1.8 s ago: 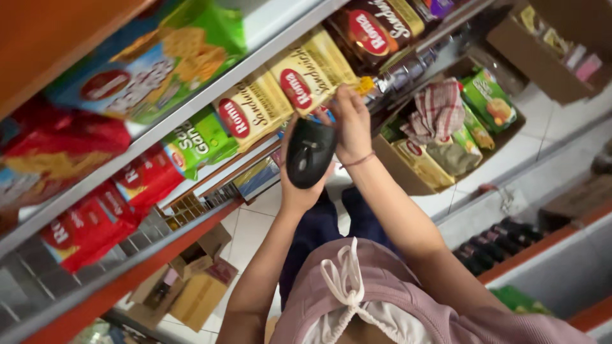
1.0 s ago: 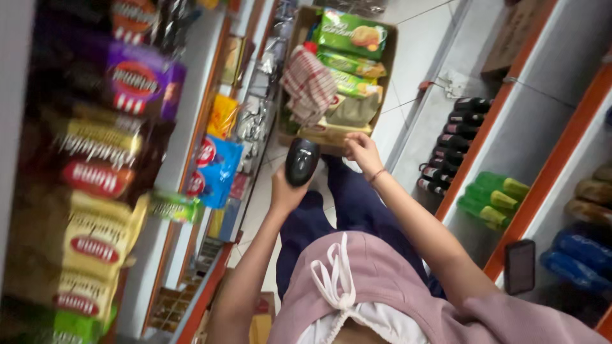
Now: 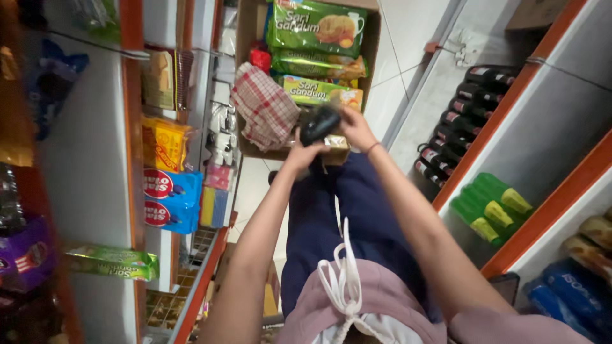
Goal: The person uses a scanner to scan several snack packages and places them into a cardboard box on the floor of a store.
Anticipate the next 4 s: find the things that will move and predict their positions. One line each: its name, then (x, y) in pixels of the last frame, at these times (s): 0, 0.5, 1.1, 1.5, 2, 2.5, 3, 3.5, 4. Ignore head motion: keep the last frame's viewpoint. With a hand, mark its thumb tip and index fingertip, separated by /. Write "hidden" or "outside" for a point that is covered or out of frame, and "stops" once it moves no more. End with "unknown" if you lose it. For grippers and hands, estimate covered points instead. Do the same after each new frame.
black barcode scanner: (319, 124) (293, 94) (277, 125) (265, 135) (202, 204) (169, 263) (168, 298) (179, 300) outside
yellow Roma Sandwichi pack: (332, 146) (316, 133) (311, 127) (298, 136) (198, 274) outside outside (102, 330) outside
red and white checkered cloth: (262, 107) (241, 94) (252, 64) stops
olive green cloth: (325, 113) (291, 71) (285, 76) stops
left hand: (327, 147)/(305, 125) (305, 114)/(269, 83) (292, 141)/(285, 133) (282, 149)/(279, 133) (223, 224)/(228, 177) (198, 276)/(179, 249) (189, 314)/(179, 299) (201, 315)/(196, 306) outside
right hand: (338, 120)/(328, 103) (330, 145)/(337, 129) (335, 121)/(340, 110) (337, 116)/(338, 109) (347, 201)/(317, 213) (263, 221)/(252, 188) (240, 246)/(228, 209) (239, 245)/(237, 208) outside

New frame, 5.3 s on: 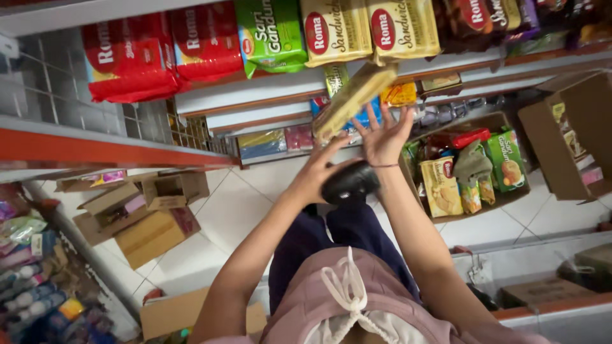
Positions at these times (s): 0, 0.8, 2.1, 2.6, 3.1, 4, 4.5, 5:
black barcode scanner: (350, 183) (283, 116) (270, 165) (271, 162) (266, 175) (264, 184) (254, 212) (242, 240)
yellow Roma Sandwichi pack: (354, 100) (310, 125) (301, 137) (296, 132) (292, 142) (285, 146) (298, 174) (358, 187)
narrow green Sari Gandum pack: (336, 78) hidden hidden hidden hidden hidden (271, 190) (286, 187)
blue Slai O'lai pack: (325, 110) (325, 110) (325, 110) (318, 132) (317, 130) (308, 124) stops
left hand: (347, 193)/(358, 161) (296, 127)/(284, 111) (266, 162)/(273, 149) (267, 158)/(272, 145) (265, 172)/(272, 166) (265, 179)/(270, 175) (254, 210)/(261, 206) (242, 239)/(251, 228)
right hand: (412, 115)/(403, 107) (304, 119)/(312, 114) (303, 118)/(306, 118) (317, 157)/(333, 157) (320, 145)/(321, 146) (286, 151)/(283, 149) (298, 190)/(292, 181) (362, 223)/(354, 199)

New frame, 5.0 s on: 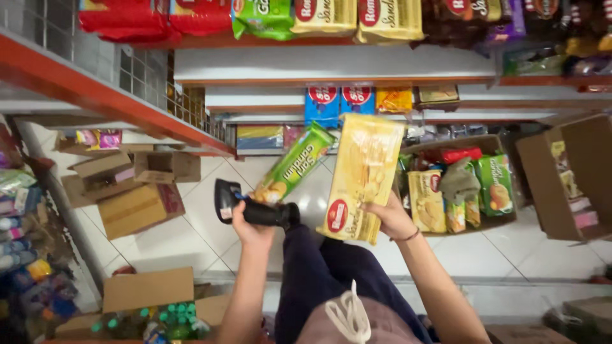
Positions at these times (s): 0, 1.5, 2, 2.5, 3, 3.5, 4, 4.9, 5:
black barcode scanner: (241, 204) (241, 111) (267, 118) (267, 120) (274, 126) (287, 149) (292, 169) (355, 188) (354, 196)
yellow Roma Sandwichi pack: (363, 178) (349, 44) (356, 33) (372, 45) (372, 45) (372, 45) (372, 45) (372, 45) hidden
narrow green Sari Gandum pack: (294, 165) (283, 139) (295, 150) (319, 158) (351, 140) (342, 119) (298, 111) stops
left hand: (240, 203)/(251, 196) (256, 135)/(244, 102) (274, 142)/(269, 105) (281, 144)/(282, 129) (283, 149)/(288, 126) (291, 170)/(296, 160) (291, 187)/(290, 185) (345, 198)/(348, 183) (346, 201)/(353, 188)
right hand: (363, 207)/(359, 183) (358, 83)/(378, 60) (367, 64)/(391, 41) (348, 123)/(364, 106) (364, 167)/(361, 156) (344, 124)/(344, 124) (389, 206)/(384, 201) (448, 234)/(443, 222) (412, 237)/(409, 230)

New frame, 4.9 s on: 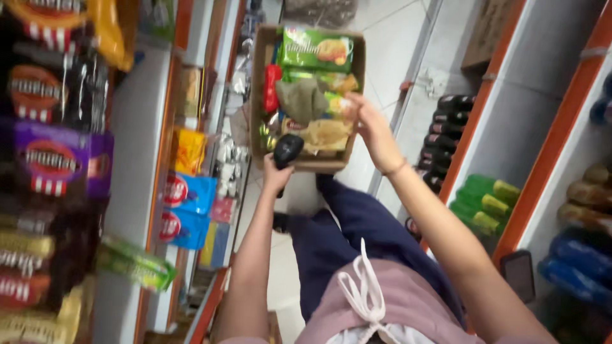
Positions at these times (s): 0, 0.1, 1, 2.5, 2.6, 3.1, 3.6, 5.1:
black barcode scanner: (288, 149) (298, 152) (352, 163) (334, 158) (326, 156) (302, 140) (279, 148) (119, 286)
yellow Roma Sandwichi pack: (318, 134) (318, 134) (349, 134) (390, 151) (372, 152) (361, 143) (334, 125) (17, 236)
left hand: (294, 167)/(280, 154) (299, 164)/(288, 149) (351, 175)/(347, 154) (338, 181)/(335, 162) (333, 183)/(331, 166) (319, 168)/(319, 141) (312, 169)/(303, 132) (154, 292)/(123, 269)
right hand: (362, 113)/(348, 103) (361, 124)/(353, 120) (361, 121)/(334, 140) (386, 141)/(355, 127) (370, 148)/(356, 121) (399, 155)/(379, 118) (382, 165)/(373, 131) (106, 235)/(82, 205)

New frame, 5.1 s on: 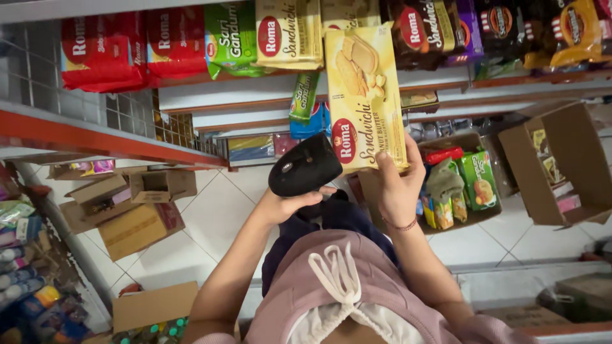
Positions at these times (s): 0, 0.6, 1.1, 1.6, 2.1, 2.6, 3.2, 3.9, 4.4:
black barcode scanner: (305, 166) (301, 117) (316, 94) (317, 108) (365, 181) (403, 184) (403, 191) (399, 177) (431, 184)
yellow Roma Sandwichi pack: (365, 97) (348, 38) (339, 23) (338, 36) (324, 4) stops
red Roma biscuit pack: (443, 156) (443, 156) (443, 156) (443, 156) (443, 156) (443, 156) (475, 168) (491, 152) (525, 166)
left hand: (319, 198)/(323, 164) (319, 145)/(313, 124) (337, 115)/(322, 89) (334, 131)/(327, 114) (370, 200)/(366, 194) (400, 195)/(398, 181) (397, 196)/(407, 187) (397, 188)/(397, 177) (433, 199)/(430, 193)
right hand: (381, 154)/(393, 129) (354, 98)/(382, 68) (358, 66)/(363, 54) (366, 68)/(373, 66) (418, 198)/(417, 196) (416, 233)/(415, 232) (426, 167)/(432, 170) (425, 168)/(435, 171) (461, 206)/(459, 200)

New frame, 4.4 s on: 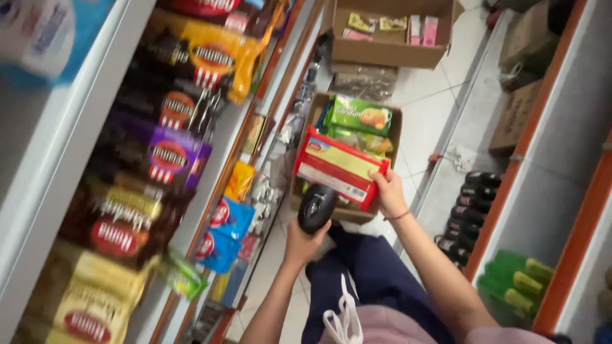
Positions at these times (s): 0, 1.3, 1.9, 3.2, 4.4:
black barcode scanner: (317, 208) outside outside outside outside
red Roma biscuit pack: (340, 168) outside outside outside outside
left hand: (329, 223)/(325, 216) outside outside outside outside
right hand: (371, 175)/(366, 168) outside outside outside outside

